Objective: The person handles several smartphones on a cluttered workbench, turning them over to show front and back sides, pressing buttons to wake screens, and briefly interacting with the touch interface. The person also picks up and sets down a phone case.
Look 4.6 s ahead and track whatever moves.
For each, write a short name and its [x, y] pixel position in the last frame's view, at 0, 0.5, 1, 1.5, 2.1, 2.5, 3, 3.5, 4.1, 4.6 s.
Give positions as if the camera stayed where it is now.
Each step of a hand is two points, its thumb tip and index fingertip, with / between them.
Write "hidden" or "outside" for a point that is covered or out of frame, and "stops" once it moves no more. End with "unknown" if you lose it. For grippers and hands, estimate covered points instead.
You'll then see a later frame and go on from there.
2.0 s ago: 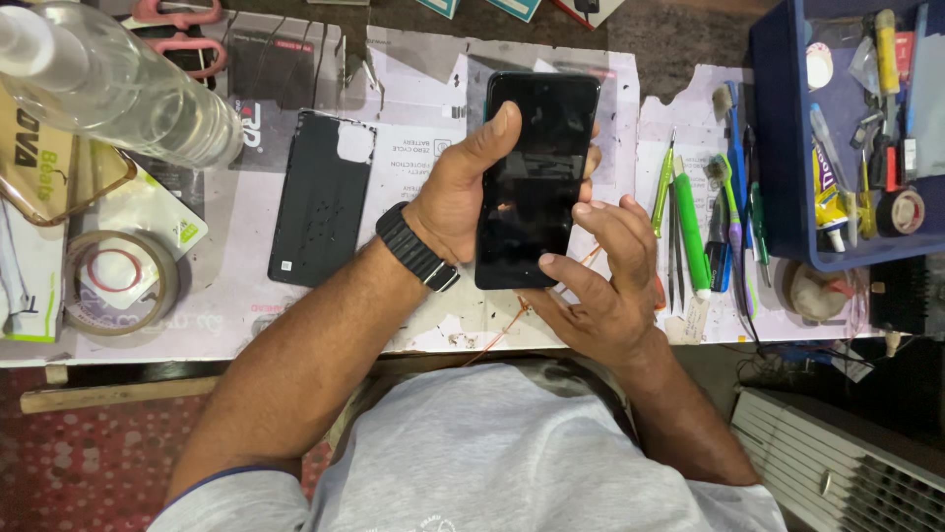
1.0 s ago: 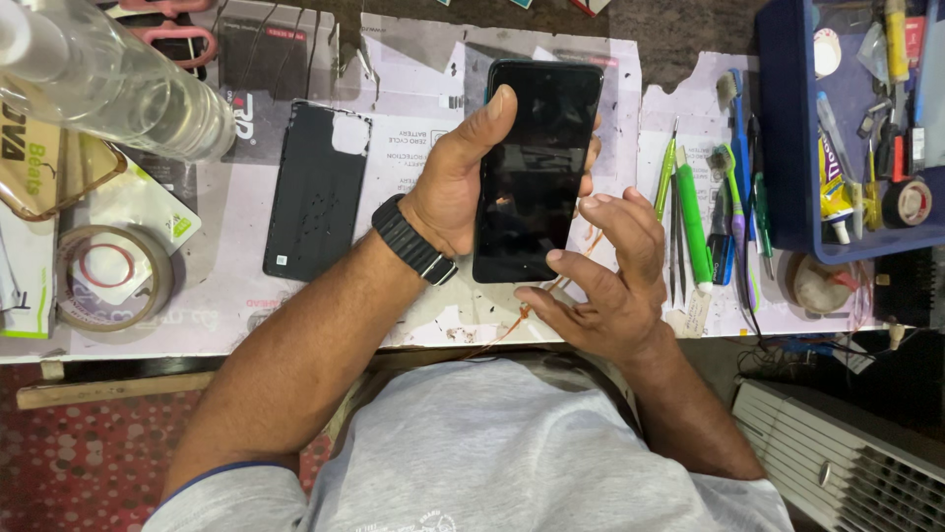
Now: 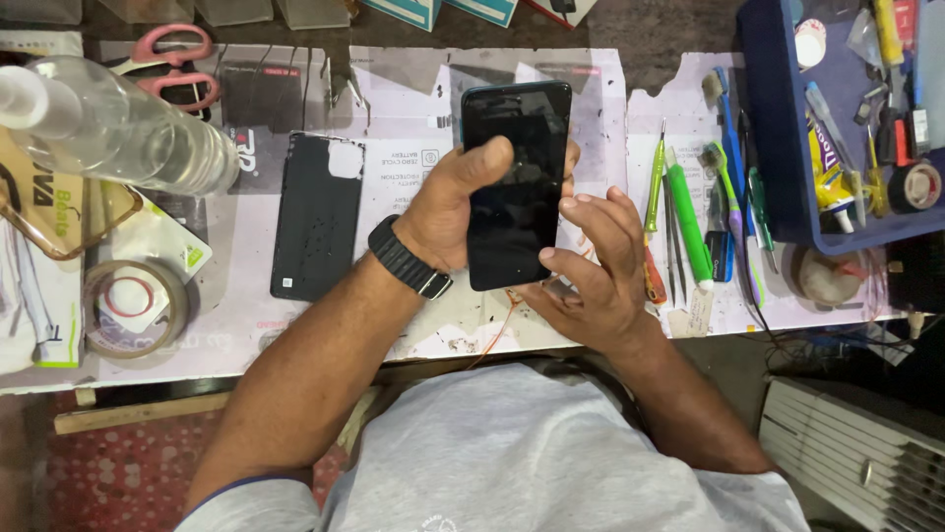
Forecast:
left hand: [495, 147]/[558, 151] [475, 121]/[555, 134] [470, 124]/[559, 140] [471, 125]/[555, 141] [472, 133]/[557, 147] [479, 142]/[557, 147] [477, 136]/[552, 151] [455, 113]/[550, 138] [510, 164]/[559, 164] [492, 140]/[554, 145]
right hand: [506, 276]/[549, 255] [504, 284]/[556, 251] [501, 289]/[556, 256] [501, 289]/[557, 254] [497, 288]/[555, 253] [498, 295]/[557, 252] [499, 289]/[561, 250] [501, 287]/[560, 247] [504, 289]/[561, 245] [511, 283]/[570, 237]

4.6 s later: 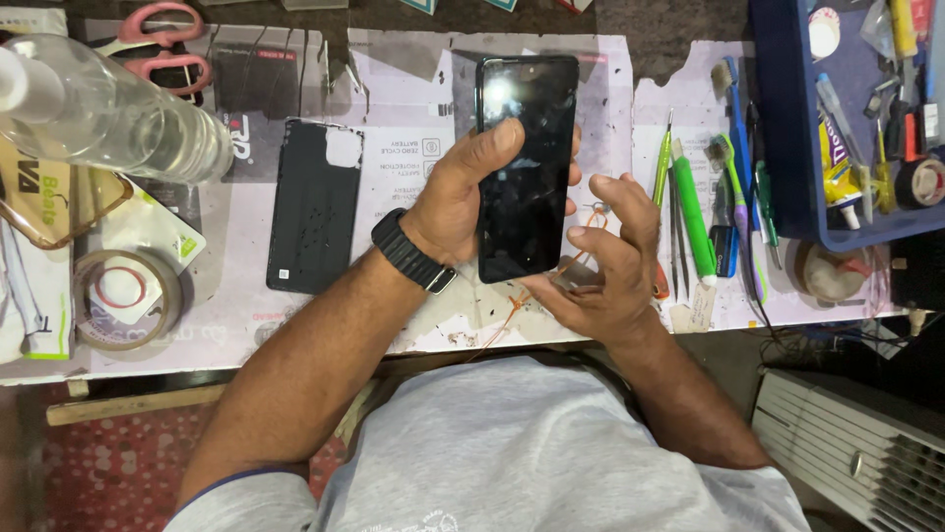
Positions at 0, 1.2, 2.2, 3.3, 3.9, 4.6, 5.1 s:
teal smartphone: [526, 168] [540, 181] [539, 171] [548, 168] [545, 165] [540, 167] [536, 165]
left hand: [503, 130]/[566, 136] [533, 184]/[589, 149] [518, 151]/[577, 140] [590, 199]/[570, 110] [591, 191]/[567, 117] [578, 185]/[561, 110] [576, 197]/[551, 122]
right hand: [517, 277]/[580, 232] [519, 278]/[579, 237] [519, 278]/[586, 231] [527, 264]/[580, 211] [530, 264]/[579, 216] [565, 257]/[590, 206] [547, 137]/[549, 53]

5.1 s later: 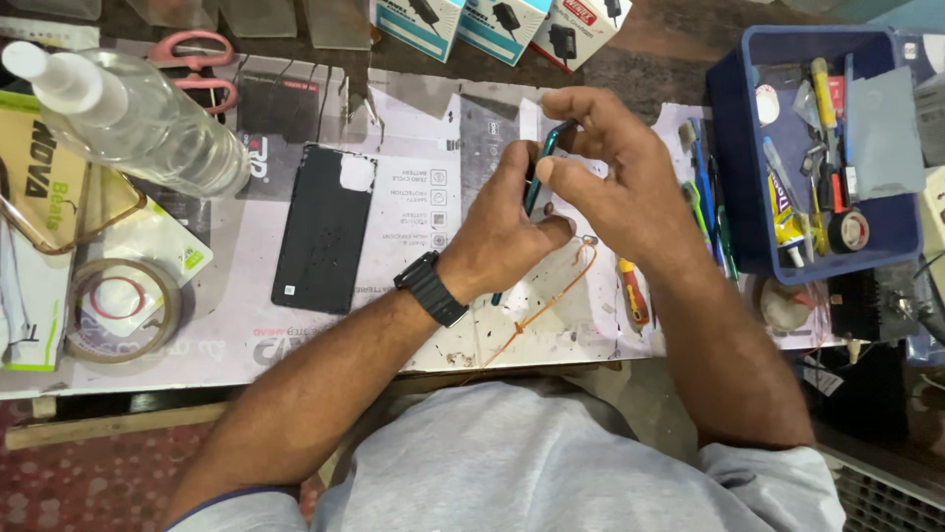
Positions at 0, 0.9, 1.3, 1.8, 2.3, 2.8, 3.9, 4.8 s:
teal smartphone: [533, 195] [533, 202] [530, 205] [540, 203] [539, 200] [538, 202] [551, 213] [544, 205]
left hand: [567, 224]/[545, 160] [567, 217]/[548, 164] [554, 209]/[551, 170] [508, 173]/[570, 184] [489, 166]/[574, 184] [496, 162]/[575, 184] [517, 183]/[586, 177] [509, 168]/[577, 186]
right hand: [546, 171]/[547, 102] [609, 259]/[629, 219] [596, 277]/[627, 263] [541, 328]/[582, 276] [527, 339]/[559, 268] [541, 341]/[575, 268] [543, 296]/[592, 186] [519, 352]/[535, 274]

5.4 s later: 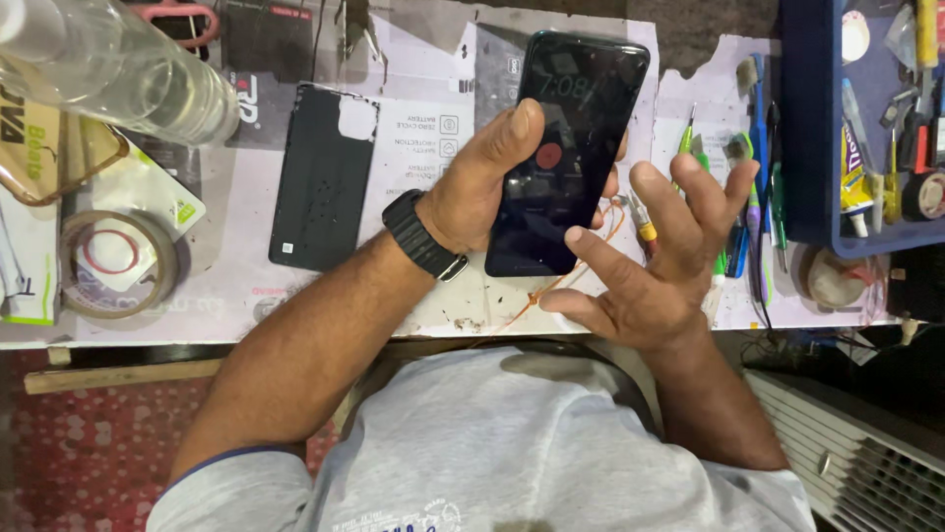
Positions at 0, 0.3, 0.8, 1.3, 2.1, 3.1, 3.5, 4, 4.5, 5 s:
teal smartphone: [564, 155] [570, 153] [571, 164] [571, 158] [564, 157] [566, 164] [565, 176] [567, 179] [561, 152] [559, 135]
left hand: [523, 111]/[603, 141] [517, 110]/[608, 133] [522, 104]/[612, 122] [524, 108]/[608, 140] [510, 96]/[614, 130] [511, 104]/[614, 129] [510, 108]/[611, 134] [516, 98]/[617, 123] [503, 79]/[599, 118] [502, 74]/[602, 100]
right hand: [532, 306]/[562, 233] [555, 268]/[605, 158] [522, 316]/[521, 223] [545, 321]/[570, 250] [549, 303]/[588, 237] [537, 306]/[573, 207] [557, 242]/[603, 121] [556, 267]/[570, 190] [673, 210]/[674, 201] [630, 198]/[623, 197]

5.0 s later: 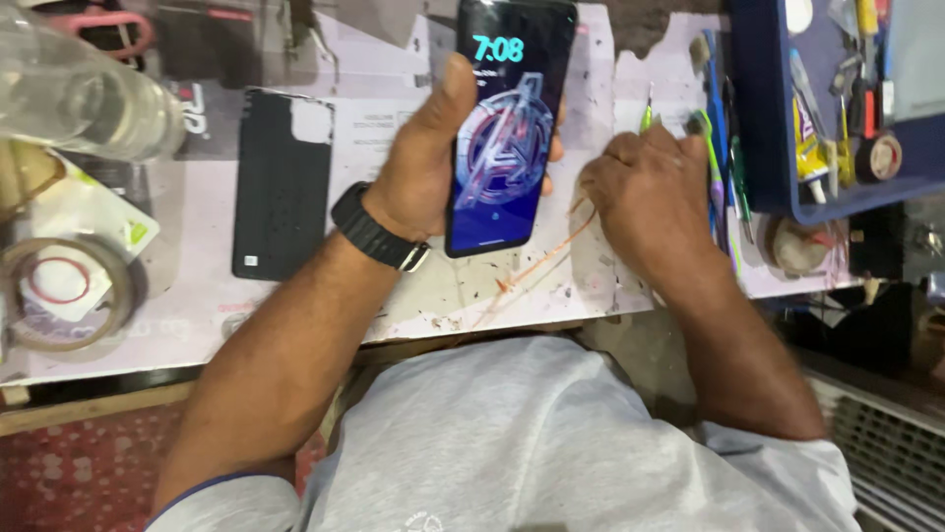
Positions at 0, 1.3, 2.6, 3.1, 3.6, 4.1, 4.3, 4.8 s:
teal smartphone: [508, 126] [506, 130] [506, 137] [509, 137] [507, 126] [511, 128] [518, 126] [526, 143]
orange string with SIM ejector pin: [537, 262] [537, 262] [537, 262] [552, 269] [550, 287] [580, 307] [610, 320] [533, 268]
left hand: [440, 68]/[549, 87] [446, 51]/[548, 83] [448, 64]/[543, 91] [450, 64]/[546, 85] [458, 56]/[552, 91] [473, 36]/[558, 84] [546, 96]/[563, 57] [550, 150]/[534, 32]
right hand: [593, 183]/[586, 183] [500, 268]/[508, 185] [626, 204]/[627, 196] [618, 209]/[623, 204] [600, 207]/[596, 201] [599, 221]/[593, 214] [620, 205]/[615, 197] [621, 153]/[622, 141]

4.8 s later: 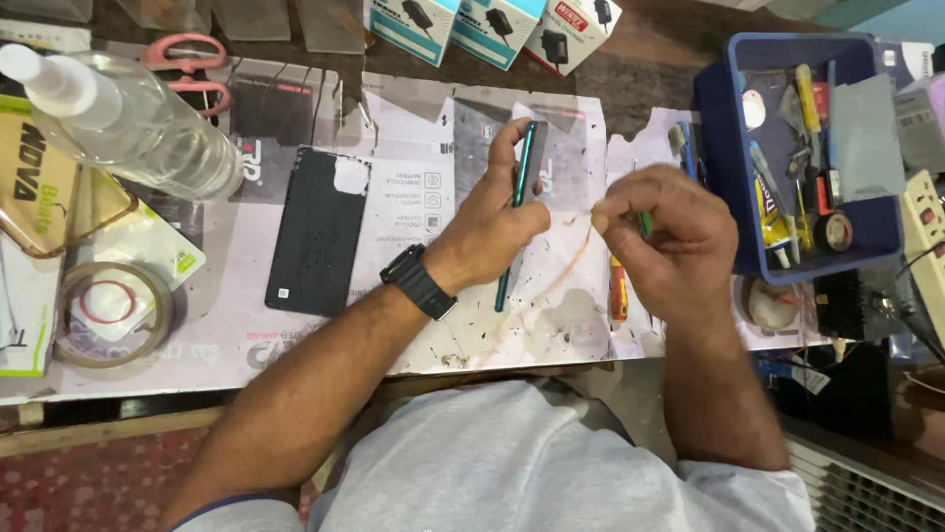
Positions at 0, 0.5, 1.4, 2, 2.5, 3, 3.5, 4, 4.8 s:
teal smartphone: [520, 211] [536, 221] [541, 215] [542, 214] [539, 219] [537, 219] [538, 220] [539, 218] [477, 188]
orange string with SIM ejector pin: [549, 288] [521, 275] [503, 261] [500, 256] [563, 250] [529, 255] [517, 256] [488, 263] [494, 322]
left hand: [541, 218]/[527, 126] [569, 226]/[528, 120] [574, 227]/[523, 112] [576, 225]/[522, 109] [570, 222]/[523, 119] [561, 221]/[523, 113] [559, 226]/[525, 117] [566, 221]/[527, 113] [505, 163]/[486, 96]
right hand: [601, 221]/[602, 210] [586, 207]/[584, 191] [586, 202]/[590, 191] [586, 203]/[584, 192] [565, 206]/[574, 193] [560, 206]/[565, 198] [560, 202]/[568, 192] [556, 198]/[564, 190] [521, 273]/[519, 260]

